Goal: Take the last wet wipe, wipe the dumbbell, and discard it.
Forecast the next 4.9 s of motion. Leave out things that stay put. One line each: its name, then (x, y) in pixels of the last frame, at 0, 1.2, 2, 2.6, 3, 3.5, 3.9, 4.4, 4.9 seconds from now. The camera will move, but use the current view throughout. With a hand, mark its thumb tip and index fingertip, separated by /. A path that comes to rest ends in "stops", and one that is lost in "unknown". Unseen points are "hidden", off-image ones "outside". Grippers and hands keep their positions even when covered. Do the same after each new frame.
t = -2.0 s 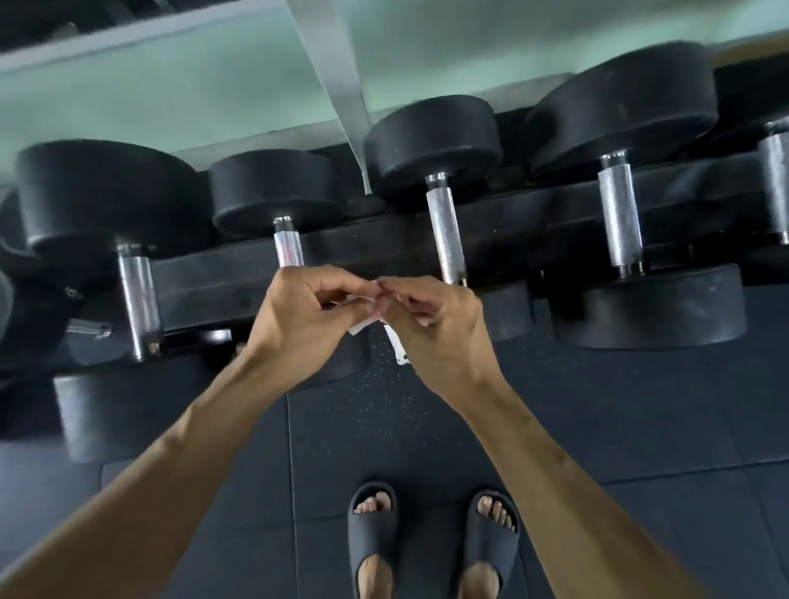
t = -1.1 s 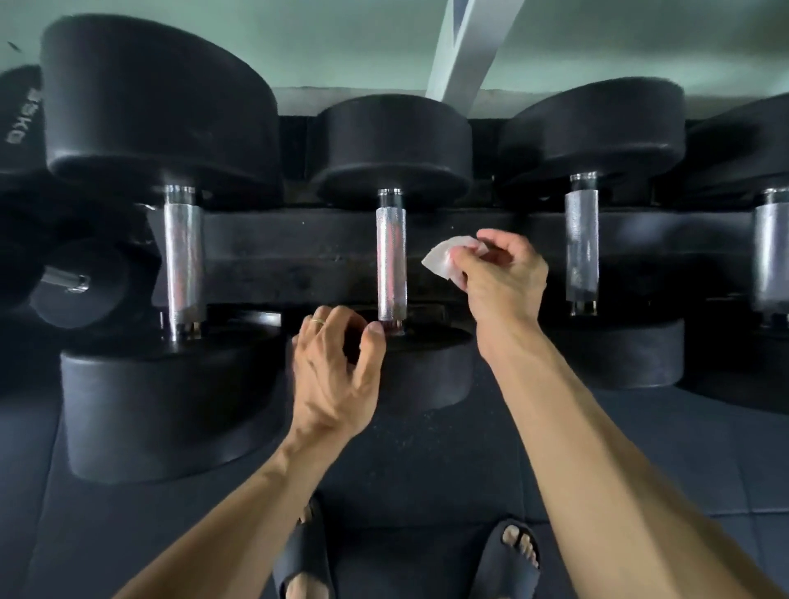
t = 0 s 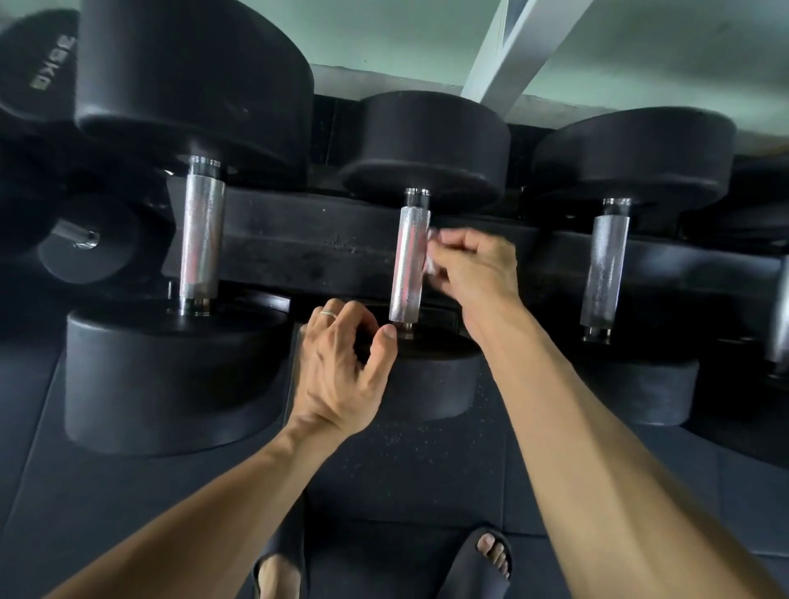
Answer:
white wet wipe: (432, 251) (430, 286) (435, 266) (421, 274) (428, 277) (425, 300) (426, 300) (435, 240) (385, 265)
right hand: (424, 247)/(429, 234) (425, 288)/(421, 271) (428, 267)/(428, 247) (425, 281)/(408, 267) (446, 274)/(409, 287) (477, 205)/(401, 283) (455, 248)/(416, 284) (498, 202)/(412, 233) (493, 207)/(383, 240)

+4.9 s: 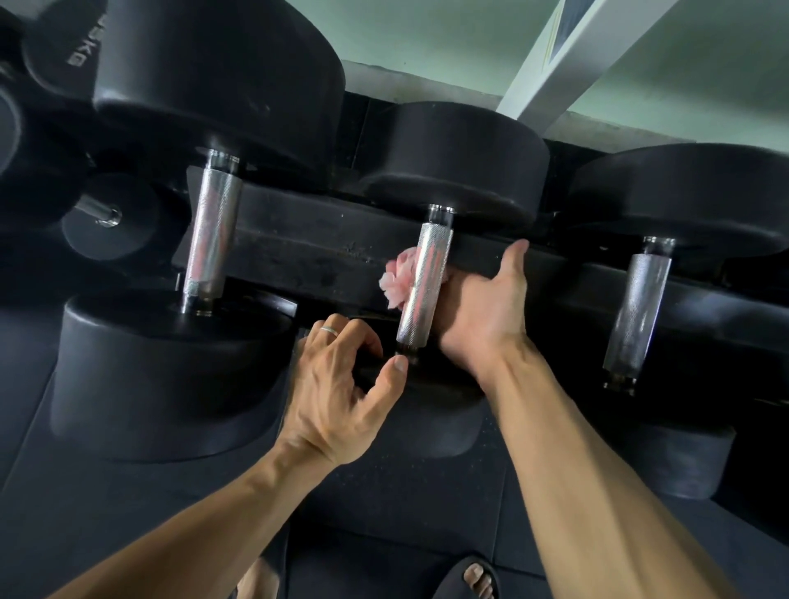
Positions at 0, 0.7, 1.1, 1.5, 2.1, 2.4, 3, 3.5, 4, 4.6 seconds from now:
white wet wipe: (398, 280) (396, 321) (426, 339) (442, 320) (411, 325) (379, 262) (416, 229) (399, 280) (408, 272) (388, 320)
left hand: (396, 353)/(375, 362) (396, 351)/(374, 362) (395, 351)/(375, 364) (395, 351)/(375, 362) (416, 344)/(417, 340) (389, 272)/(387, 277) (423, 233)/(425, 229) (411, 265)/(419, 276) (405, 221)/(423, 267) (392, 261)/(397, 321)
right hand: (521, 231)/(399, 255) (488, 234)/(421, 324) (461, 270)/(419, 319) (447, 332)/(433, 317) (412, 336)/(420, 322) (481, 350)/(475, 334) (466, 375)/(448, 359) (465, 374)/(448, 361) (468, 373)/(449, 363) (471, 375)/(455, 361)

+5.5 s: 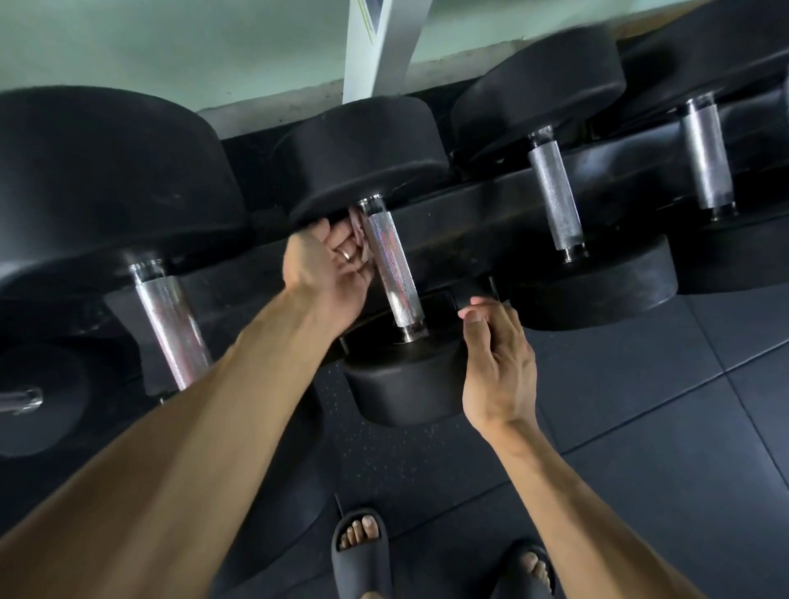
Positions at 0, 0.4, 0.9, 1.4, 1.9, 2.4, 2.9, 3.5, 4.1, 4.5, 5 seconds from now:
white wet wipe: (360, 232) (363, 243) (374, 275) (364, 233) (376, 237) (369, 253) (393, 296) (385, 258) (388, 254) (401, 252) (390, 228)
left hand: (327, 230)/(365, 220) (337, 241)/(367, 238) (387, 279)/(378, 267) (374, 229)/(362, 223) (388, 244)/(373, 234) (378, 255)/(367, 247) (410, 317)/(390, 297) (394, 255)/(387, 248) (392, 249)/(379, 255) (399, 273)/(418, 265) (397, 240)/(405, 230)
right hand: (482, 315)/(454, 316) (483, 316)/(457, 319) (482, 317)/(455, 322) (476, 315)/(453, 314) (455, 324)/(457, 305) stops

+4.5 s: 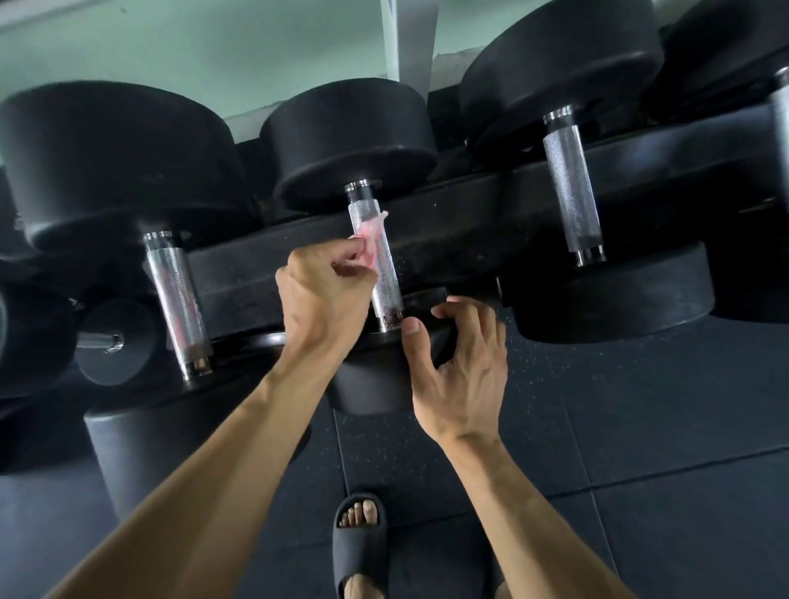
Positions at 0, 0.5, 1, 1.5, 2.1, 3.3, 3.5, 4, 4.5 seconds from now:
white wet wipe: (370, 240) (365, 215) (363, 198) (370, 200) (374, 199) (411, 246) (416, 297) (355, 306) (221, 367)
left hand: (370, 262)/(383, 254) (374, 228)/(379, 218) (373, 203)/(368, 206) (369, 213)/(369, 197) (371, 216)/(380, 204) (400, 244)/(399, 252) (405, 292)/(405, 301) (372, 314)/(368, 311) (202, 356)/(204, 356)
right hand: (413, 316)/(432, 313) (412, 316)/(428, 314) (411, 317)/(427, 314) (413, 317)/(426, 317) (412, 317)/(427, 316) (411, 363)/(485, 318) (409, 354)/(485, 317) (384, 361)/(431, 300) (251, 362)/(235, 358)

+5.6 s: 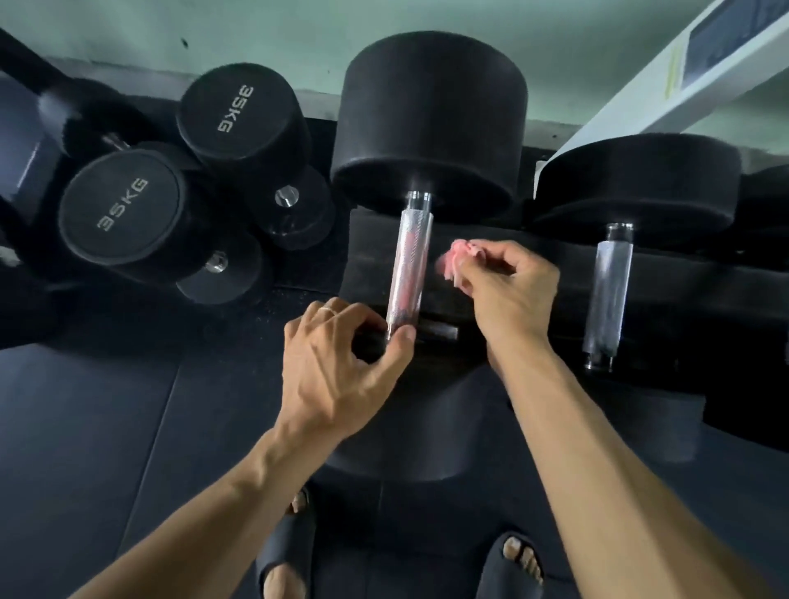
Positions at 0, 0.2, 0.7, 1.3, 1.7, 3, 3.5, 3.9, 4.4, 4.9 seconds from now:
white wet wipe: (457, 259) (435, 223) (434, 242) (431, 252) (429, 278) (437, 263) (437, 238) (432, 286) (433, 274) (434, 273)
left hand: (406, 322)/(386, 344) (406, 322)/(385, 346) (401, 322)/(384, 348) (400, 323)/(383, 348) (400, 323)/(384, 350) (398, 322)/(384, 348) (395, 323)/(383, 350) (392, 323)/(382, 348) stops
right hand: (458, 247)/(460, 249) (431, 209)/(431, 215) (424, 247)/(429, 242) (425, 257)/(428, 255) (423, 286)/(426, 288) (433, 274)/(428, 258) (430, 246)/(435, 230) (430, 291)/(426, 274) (424, 276)/(426, 258) (426, 270)/(428, 237)

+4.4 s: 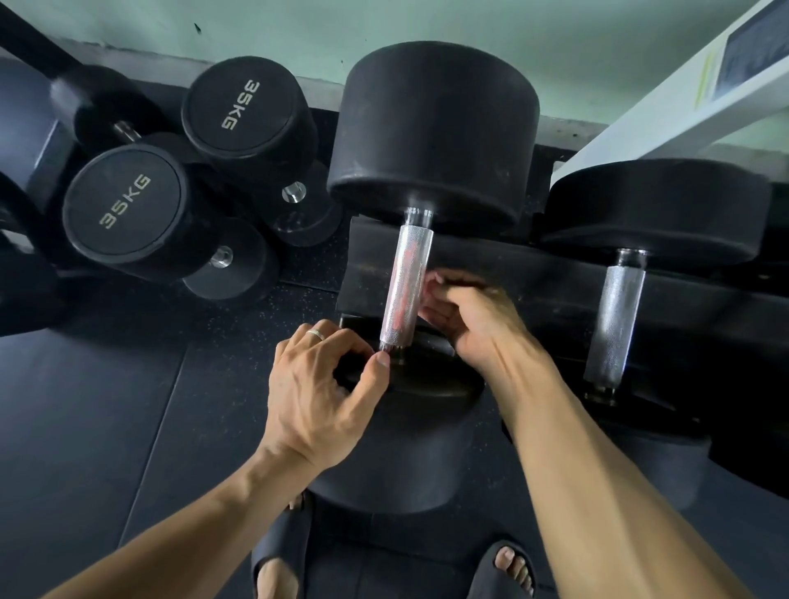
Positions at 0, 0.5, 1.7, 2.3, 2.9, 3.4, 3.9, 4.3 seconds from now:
white wet wipe: (432, 290) (432, 290) (424, 284) (427, 297) (423, 332) (424, 323) (422, 320) (421, 333)
right hand: (422, 291)/(425, 274) (425, 285)/(428, 252) (451, 256)/(398, 262) (447, 263)/(389, 273) (447, 268)/(394, 310) (417, 320)/(411, 299) (419, 330)/(412, 301) (419, 349)/(405, 321)

